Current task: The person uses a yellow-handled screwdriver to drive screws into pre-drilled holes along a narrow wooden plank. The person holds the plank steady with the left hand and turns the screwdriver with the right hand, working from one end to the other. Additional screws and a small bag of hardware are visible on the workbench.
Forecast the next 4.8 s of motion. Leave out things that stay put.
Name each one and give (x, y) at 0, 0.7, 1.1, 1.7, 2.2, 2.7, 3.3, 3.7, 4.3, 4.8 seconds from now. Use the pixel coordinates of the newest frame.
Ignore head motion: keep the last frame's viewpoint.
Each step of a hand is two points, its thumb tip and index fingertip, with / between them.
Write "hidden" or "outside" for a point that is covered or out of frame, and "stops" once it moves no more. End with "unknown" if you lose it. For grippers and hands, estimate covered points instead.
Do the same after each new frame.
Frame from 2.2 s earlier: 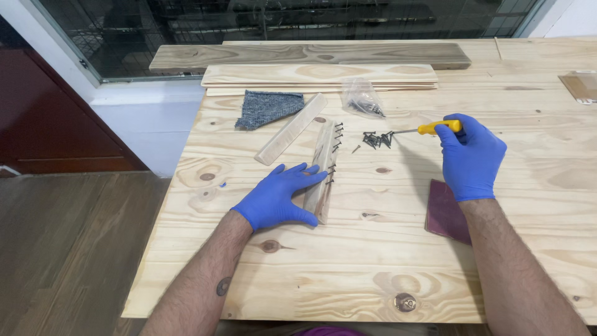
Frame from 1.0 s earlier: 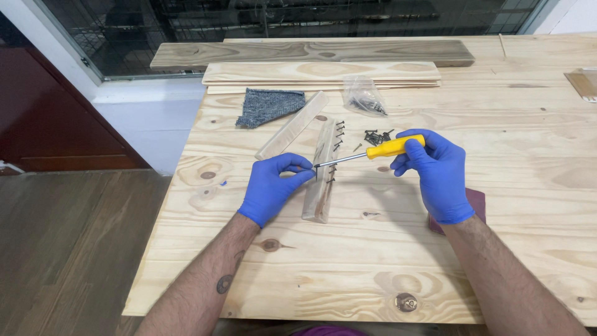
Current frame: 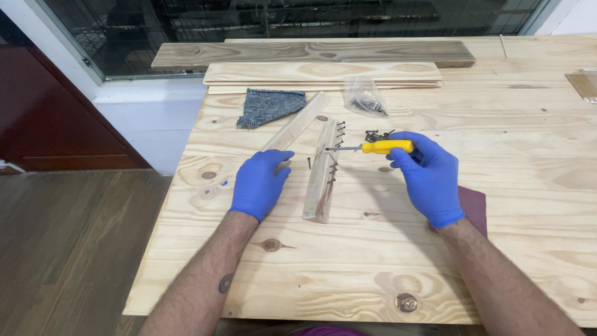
yellow-handled screwdriver: (369, 147) (345, 158) (351, 152) (351, 155) (351, 153) (352, 153) (358, 150) (363, 149) (369, 148) (395, 141)
narrow wooden plank with a row of screws: (322, 171) (322, 171) (322, 171) (322, 171) (322, 171) (322, 171) (322, 171) (322, 171) (322, 171) (320, 159)
black screw: (309, 162) (309, 163) (310, 163) (308, 164) (300, 160) (297, 158) (300, 155) (301, 156) (304, 155) (332, 150)
left hand: (284, 175)/(287, 162) (295, 188)/(297, 176) (303, 180)/(296, 161) (300, 181)/(295, 163) (307, 176)/(296, 155) (300, 169)/(298, 164) (293, 164)/(295, 158) (293, 164)/(297, 159) (300, 165)/(289, 139) (316, 217)/(325, 188)
right hand: (397, 150)/(397, 137) (365, 165)/(364, 151) (372, 161)/(372, 145) (374, 160)/(375, 145) (382, 156)/(381, 141) (385, 155)/(383, 141) (393, 149)/(390, 137) unknown

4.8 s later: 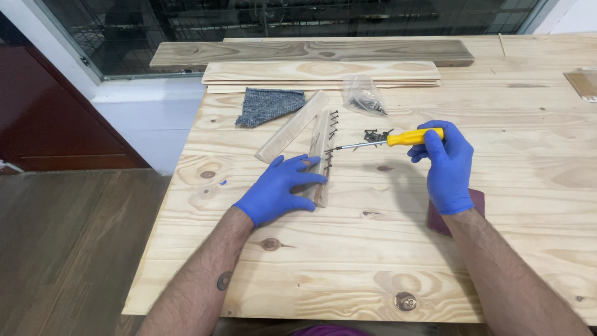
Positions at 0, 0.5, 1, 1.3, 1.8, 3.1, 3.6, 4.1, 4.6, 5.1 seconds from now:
yellow-handled screwdriver: (394, 140) (387, 150) (384, 151) (384, 152) (384, 153) (382, 155) stops
black screw: (331, 149) (331, 165) (329, 168) stops
left hand: (316, 216)/(324, 187) (313, 207)/(308, 170) unknown
right hand: (433, 132)/(423, 129) (419, 136)/(413, 136) (417, 137)/(409, 138) (416, 138)/(408, 138) (416, 138)/(409, 139) (411, 139)/(406, 146) (416, 141)/(402, 141) (414, 139)/(404, 143) (416, 141)/(401, 130) (415, 141)/(402, 130)

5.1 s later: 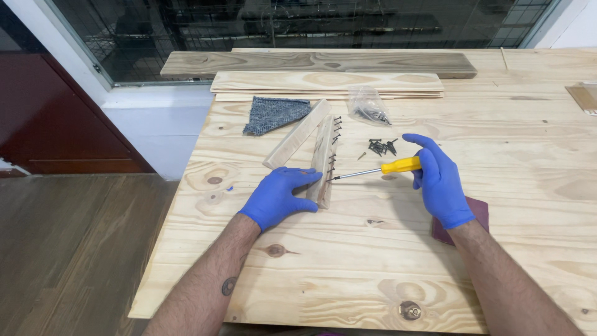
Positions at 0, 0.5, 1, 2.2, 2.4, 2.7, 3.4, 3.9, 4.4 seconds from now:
right hand: (420, 151)/(407, 140) (419, 150)/(405, 141) (417, 149)/(406, 138) (415, 151)/(406, 135) (417, 153)/(406, 137) (415, 150)/(408, 127) (411, 146)/(403, 128) (414, 148)/(413, 121) (408, 145)/(409, 127)

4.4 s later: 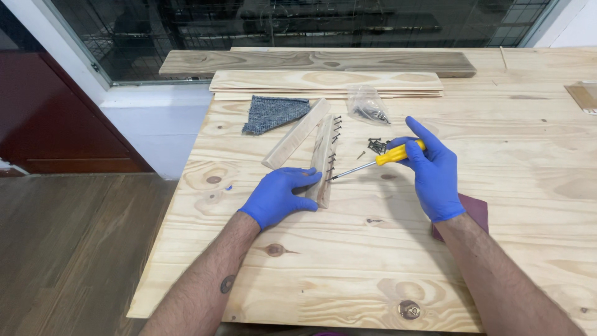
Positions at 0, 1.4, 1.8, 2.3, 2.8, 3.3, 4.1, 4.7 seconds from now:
yellow-handled screwdriver: (382, 159) (383, 160) (381, 160) (381, 160) (387, 156) (399, 139) stops
right hand: (408, 144)/(409, 126) (410, 150)/(409, 138) (408, 150)/(411, 137) (407, 151)/(406, 134) (415, 147)/(413, 138) (413, 148)/(419, 131) stops

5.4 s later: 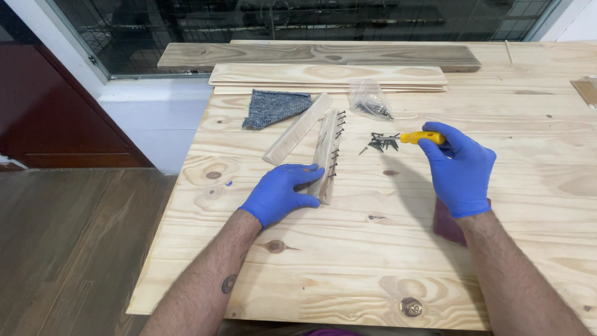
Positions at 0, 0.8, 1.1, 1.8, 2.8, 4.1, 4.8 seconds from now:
yellow-handled screwdriver: (407, 138) (408, 139) (416, 138) (410, 138) (382, 162) stops
black screw: hidden hidden hidden (368, 144) (330, 181) (334, 178) (336, 182)
left hand: (319, 205)/(322, 170) (319, 205)/(322, 169) (319, 205)/(322, 170) (318, 205)/(322, 170) (330, 204)/(331, 169) (336, 185)/(338, 185) (336, 186)/(338, 188)
right hand: (425, 140)/(428, 127) (430, 139)/(434, 125) (439, 133)/(442, 123) (435, 138)/(437, 123) (411, 152)/(408, 141) (419, 148)/(416, 137) (420, 154)/(416, 136)

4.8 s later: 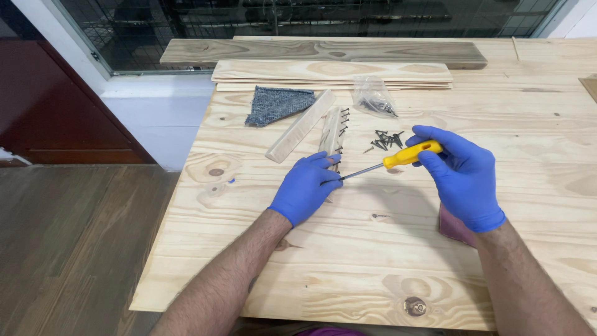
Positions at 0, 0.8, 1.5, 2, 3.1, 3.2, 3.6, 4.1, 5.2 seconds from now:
yellow-handled screwdriver: (391, 161) (398, 175) (398, 174) (398, 172) (398, 173) (398, 173) (396, 172) (393, 174) (403, 173)
left hand: (339, 183)/(341, 185) (336, 182)/(344, 181) (334, 181)/(341, 179) (328, 205)/(335, 180) (332, 182)/(332, 191) stops
right hand: (425, 152)/(421, 133) (404, 182)/(396, 170) (404, 178)/(397, 169) (405, 177)/(397, 169) (403, 178)/(395, 170) (404, 177)/(396, 169) (403, 177)/(395, 169) (398, 179)/(390, 171) (408, 178)/(400, 172)

